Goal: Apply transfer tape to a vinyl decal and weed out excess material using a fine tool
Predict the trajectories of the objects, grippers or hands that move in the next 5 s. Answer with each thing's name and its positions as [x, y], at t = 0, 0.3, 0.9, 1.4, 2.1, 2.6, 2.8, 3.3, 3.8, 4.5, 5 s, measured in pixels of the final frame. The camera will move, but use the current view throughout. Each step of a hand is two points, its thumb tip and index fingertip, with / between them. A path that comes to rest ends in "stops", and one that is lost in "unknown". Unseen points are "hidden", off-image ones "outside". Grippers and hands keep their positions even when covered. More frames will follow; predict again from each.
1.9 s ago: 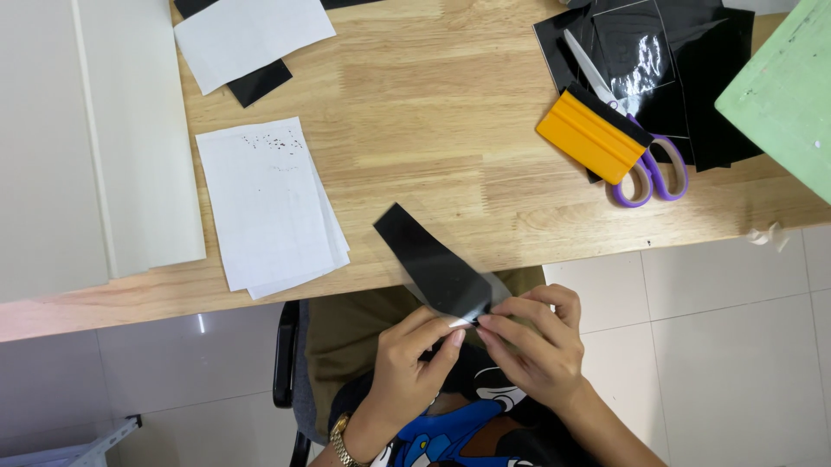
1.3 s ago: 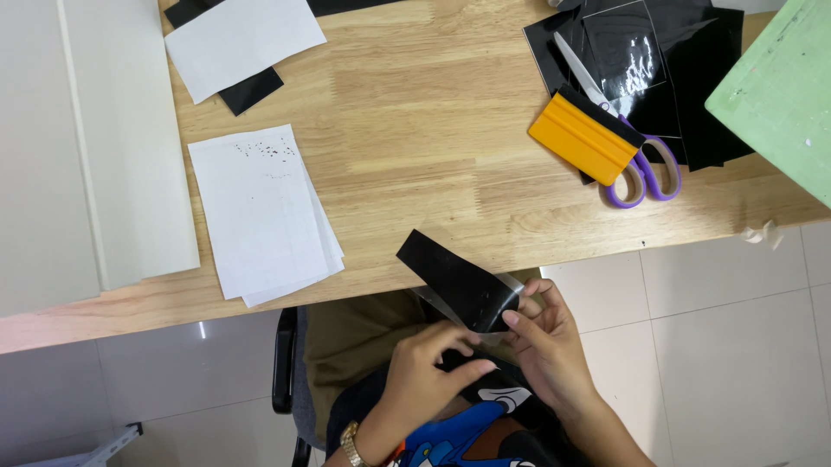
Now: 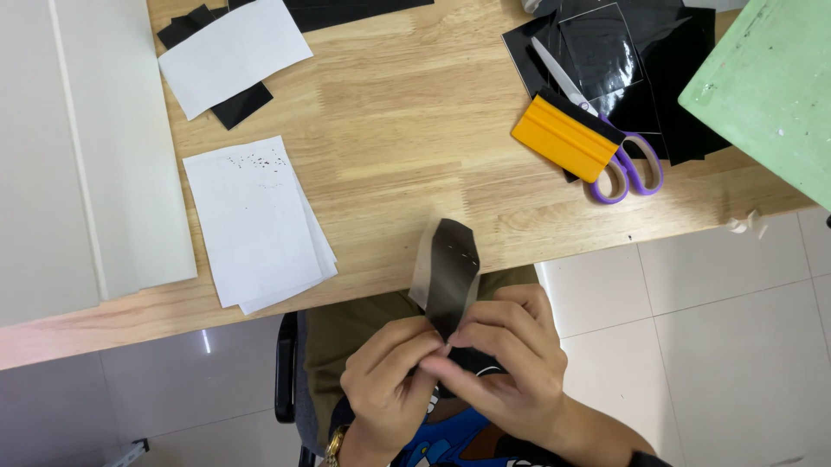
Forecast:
clear sheet with black lettering decal: [444, 276] [460, 273] [469, 273] [461, 289] [456, 290] [455, 291] [454, 290] [450, 293] [447, 293] stops
black excess vinyl strip: [451, 275] [469, 270] [478, 267] [466, 281] [465, 281] [467, 284] [467, 284] [471, 285] [476, 285] stops
left hand: [441, 341]/[441, 338] [445, 334]/[448, 328] [440, 329]/[444, 327] [433, 324]/[439, 322] [428, 318]/[436, 317] [425, 314]/[433, 315] [422, 312]/[431, 315] [417, 310]/[427, 314] [414, 309]/[424, 310] [413, 307]/[423, 308] [409, 306]/[418, 309]
right hand: [421, 358]/[455, 340] [452, 327]/[455, 325] [466, 305]/[465, 313] [470, 296]/[469, 308] [475, 289]/[473, 299] [480, 284]/[477, 292] [482, 282]/[480, 290] [488, 276]/[488, 290] [497, 272]/[495, 284] [504, 270]/[501, 281] [508, 269]/[504, 280]

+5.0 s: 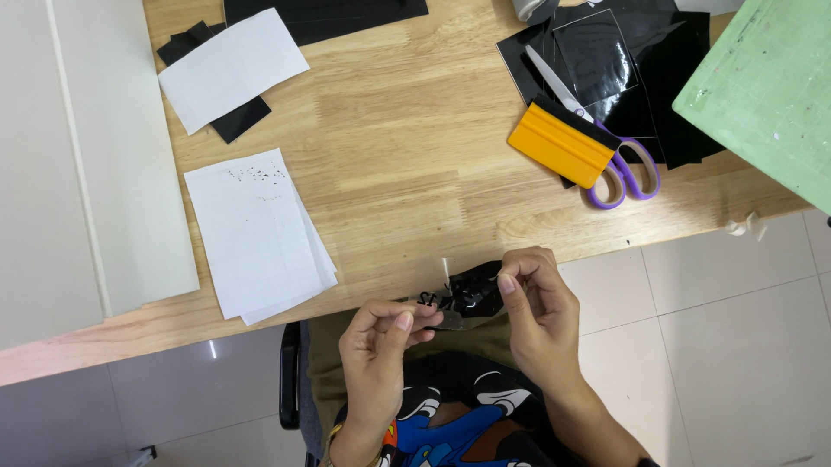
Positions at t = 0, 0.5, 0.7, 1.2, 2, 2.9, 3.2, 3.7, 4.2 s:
black excess vinyl strip: [478, 289] [481, 286] [483, 284] [486, 285] [468, 292] [467, 295] [464, 295] [466, 296] [444, 306]
left hand: [407, 313]/[416, 315] [406, 310]/[416, 311] [407, 309]/[416, 310] [410, 309]/[420, 310] [443, 319]/[422, 310] [440, 317]/[420, 311] [438, 316]/[418, 309] [436, 315]/[418, 304] [407, 316]/[389, 301]
right hand: [505, 276]/[501, 286] [511, 272]/[506, 281] [514, 271]/[507, 280] [518, 270]/[510, 276] [456, 316]/[497, 288] [458, 311]/[496, 287] [458, 312]/[496, 289] [462, 317]/[493, 287] [496, 296]/[522, 271]

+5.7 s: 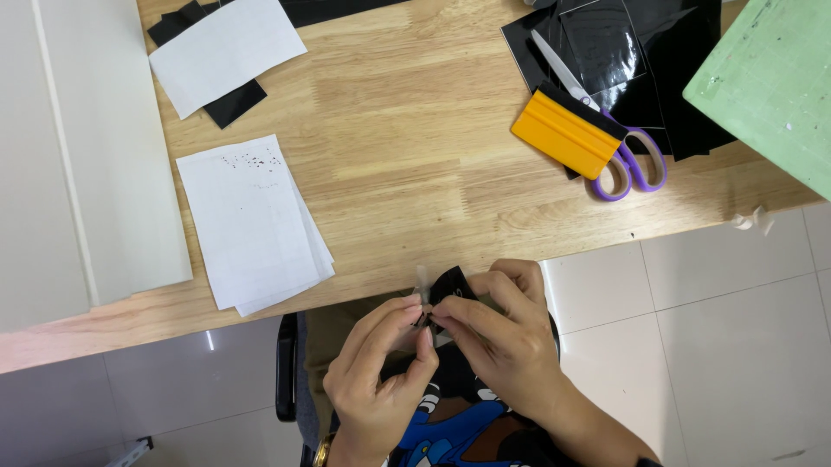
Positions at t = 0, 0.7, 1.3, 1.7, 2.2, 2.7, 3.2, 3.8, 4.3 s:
clear sheet with black lettering decal: [428, 306] [426, 304] [426, 304] [428, 298] [430, 296] [431, 295] [431, 294] [425, 291] [420, 291]
black excess vinyl strip: [449, 289] [450, 293] [463, 291] [467, 291] [469, 289] [476, 301] [476, 304] [478, 300] [477, 293]
left hand: [425, 325]/[418, 310] [426, 331]/[415, 298] [429, 327]/[412, 289] [429, 318]/[411, 279] [431, 314]/[413, 274] [431, 311]/[413, 271] [429, 309]/[409, 270] [419, 306]/[396, 269] [412, 304]/[389, 268]
right hand: [438, 307]/[438, 307] [442, 311]/[445, 311] [455, 308]/[461, 312] [456, 294]/[464, 303] [456, 291]/[462, 300] [465, 289]/[472, 293] [489, 286]/[491, 289] [500, 286]/[502, 295] [506, 284]/[508, 289]

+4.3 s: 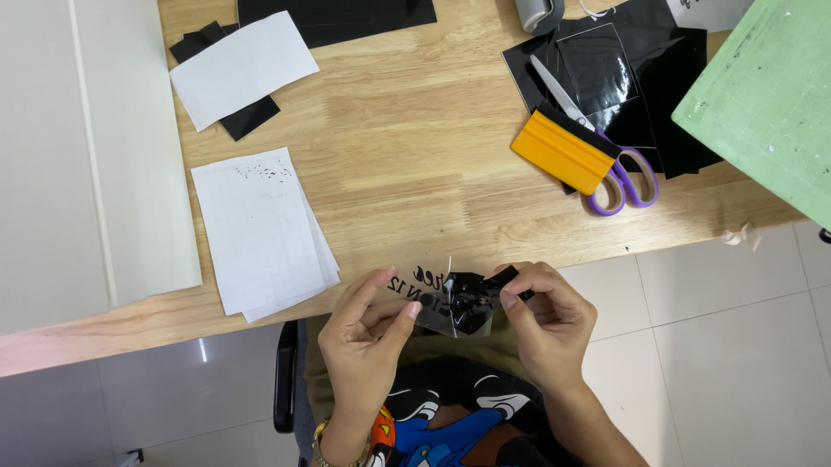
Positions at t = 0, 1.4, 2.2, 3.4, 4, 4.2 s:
clear sheet with black lettering decal: [423, 296] [412, 291] [405, 288] [401, 285] stops
black excess vinyl strip: [478, 298] [484, 292] [489, 291] [500, 287] [505, 286] [508, 285]
left hand: [415, 309]/[394, 273] [401, 306]/[377, 273] [388, 302]/[364, 270] [373, 297]/[348, 266] stops
right hand: [505, 290]/[508, 295] [523, 288]/[527, 291] [531, 287]/[537, 288] [557, 283]/[565, 281] [563, 284]/[572, 282] [566, 283]/[577, 280]

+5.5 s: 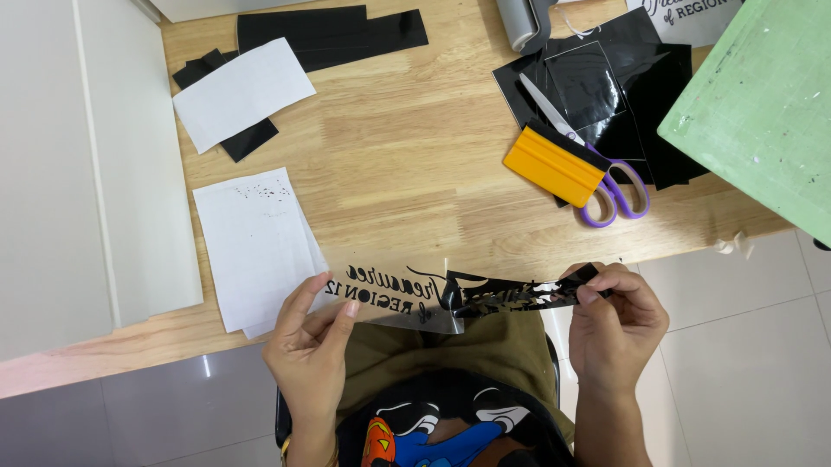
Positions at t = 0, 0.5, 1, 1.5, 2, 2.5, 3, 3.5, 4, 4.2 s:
clear sheet with black lettering decal: [392, 293] [390, 294] [387, 292] [385, 291] [385, 287] [325, 281] [350, 273] [381, 280] [415, 289] [458, 266]
black excess vinyl strip: [517, 293] [520, 292] [525, 292] [529, 293] [540, 290] [632, 292] [813, 311] hidden hidden hidden
left hand: [352, 306]/[326, 278] [350, 306]/[324, 278] [345, 307]/[318, 279] [342, 306]/[313, 279] [342, 304]/[312, 277] [297, 303]/[267, 281] [344, 293]/[316, 261] unknown
right hand: [581, 290]/[592, 288] [585, 289]/[596, 286] [591, 291]/[600, 288] [596, 290]/[608, 287] [606, 287]/[618, 284] [704, 291]/[722, 281] outside outside outside/[826, 253] [761, 272]/[755, 264]

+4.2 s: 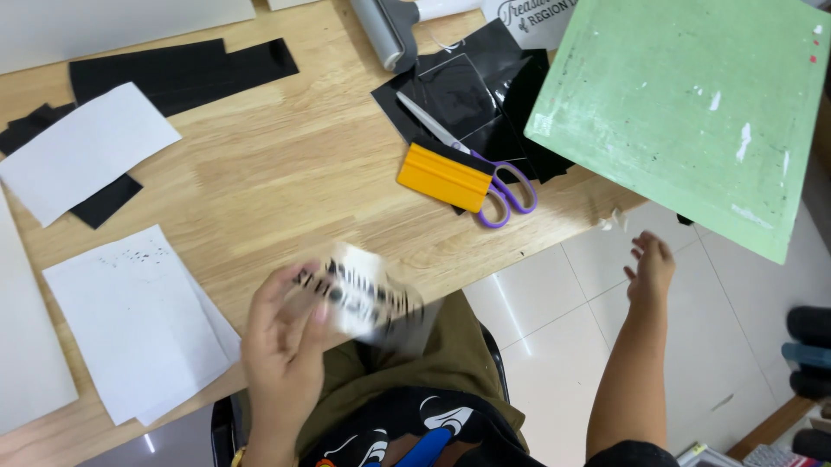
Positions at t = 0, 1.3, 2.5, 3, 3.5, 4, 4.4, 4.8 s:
clear sheet with black lettering decal: [364, 300] [331, 262] stops
glittery weeding pen: hidden hidden [614, 199] [392, 379] [491, 312] [448, 309] [442, 305] [443, 301]
left hand: [322, 313]/[301, 271] [264, 344]/[254, 328] [256, 349]/[247, 334] [381, 377]/[414, 368] [397, 336]/[363, 288] [372, 320]/[368, 292] stops
right hand: [646, 238]/[641, 232] [589, 162]/[560, 146] [628, 222]/[610, 239] [470, 375]/[465, 376] [500, 313]/[479, 282] [414, 292]/[412, 291] [405, 292]/[407, 293] [408, 290]/[407, 292]

